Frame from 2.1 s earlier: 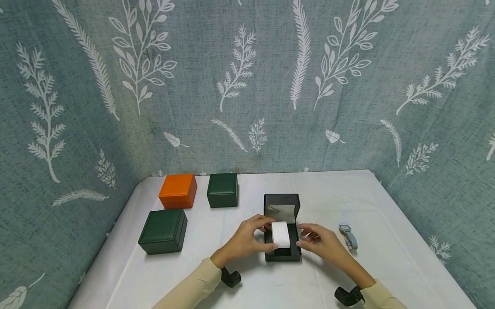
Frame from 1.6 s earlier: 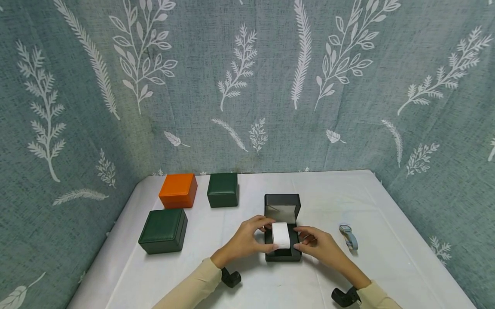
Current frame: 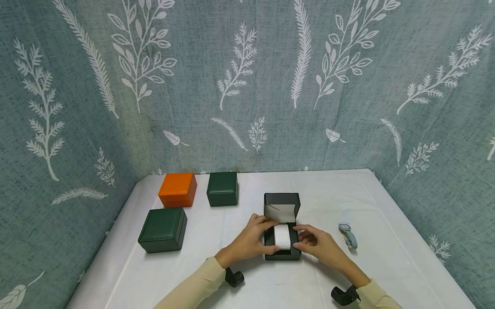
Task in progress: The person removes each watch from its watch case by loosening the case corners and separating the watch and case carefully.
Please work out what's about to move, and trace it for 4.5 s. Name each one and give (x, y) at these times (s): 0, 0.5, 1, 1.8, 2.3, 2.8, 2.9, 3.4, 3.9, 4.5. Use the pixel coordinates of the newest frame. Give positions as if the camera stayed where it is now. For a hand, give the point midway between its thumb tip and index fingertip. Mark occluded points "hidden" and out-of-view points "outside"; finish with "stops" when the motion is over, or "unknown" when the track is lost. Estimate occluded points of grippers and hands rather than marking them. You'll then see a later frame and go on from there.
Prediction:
black watch case: (282, 224) (282, 224) (282, 224) (283, 218) (297, 199) (318, 186) (321, 185) (330, 180) (331, 181) (332, 183)
white watch cushion: (282, 237) (282, 238) (281, 238) (283, 232) (299, 213) (319, 199) (323, 198) (332, 192) stops
left hand: (273, 234) (269, 233) (258, 232) (262, 230) (278, 212) (298, 199) (302, 197) (312, 192) (314, 191) (316, 193)
right hand: (287, 236) (288, 234) (290, 240) (290, 235) (305, 216) (327, 203) (329, 201) (339, 196) stops

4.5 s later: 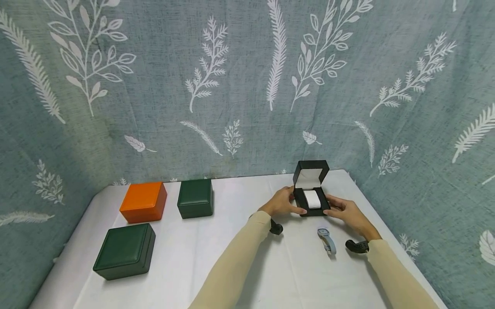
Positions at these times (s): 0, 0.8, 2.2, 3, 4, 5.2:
left hand: (294, 197) (293, 201) (247, 247) (228, 239) (129, 213) (89, 253)
right hand: (318, 202) (324, 197) (283, 238) (270, 243) (219, 246) (156, 269)

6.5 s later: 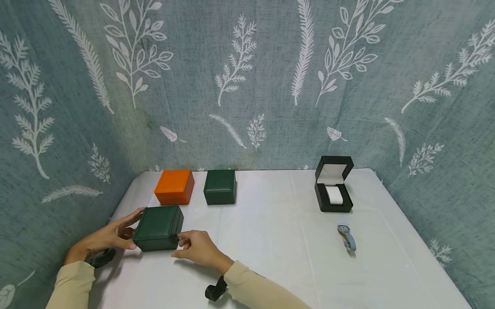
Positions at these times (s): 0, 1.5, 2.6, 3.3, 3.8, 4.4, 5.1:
large green watch case: (158, 227) (167, 230) (224, 226) (260, 232) (272, 237) (275, 240) (274, 241)
left hand: (136, 224) (146, 226) (201, 223) (236, 226) (248, 231) (251, 234) (251, 236)
right hand: (170, 245) (180, 236) (234, 234) (269, 240) (280, 247) (283, 250) (284, 236)

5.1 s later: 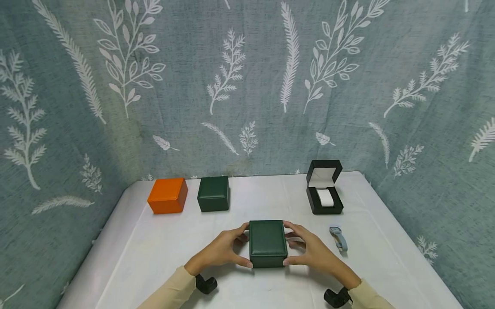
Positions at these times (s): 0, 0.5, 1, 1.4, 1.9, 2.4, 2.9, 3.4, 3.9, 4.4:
right hand: (277, 239) (273, 239) (272, 241) (271, 238) (272, 230) (272, 223) (275, 213) (275, 210) (276, 210) (277, 223)

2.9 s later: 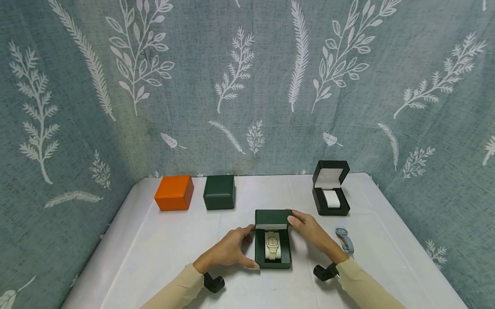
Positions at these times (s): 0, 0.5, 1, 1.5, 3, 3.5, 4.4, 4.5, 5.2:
left hand: (251, 243) (251, 244) (251, 244) (251, 244) (253, 243) (262, 245) stops
right hand: (280, 213) (281, 210) (282, 210) (283, 223) (279, 244) stops

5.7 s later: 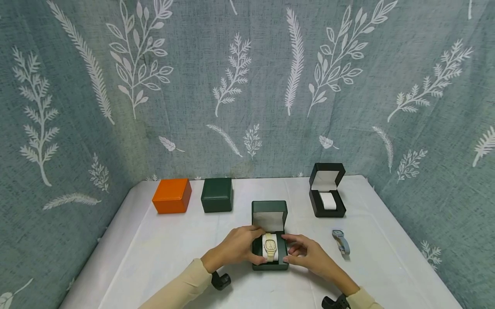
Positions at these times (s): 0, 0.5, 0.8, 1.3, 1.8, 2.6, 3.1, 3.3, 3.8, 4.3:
cream wristwatch: (270, 245) (271, 247) (271, 246) (271, 242) (271, 240) (275, 241) (277, 241) (277, 242) (281, 243) (282, 243)
right hand: (276, 246) (276, 246) (277, 246) (276, 246) (277, 240) (267, 241) (265, 241) (264, 241) (268, 241) (271, 241)

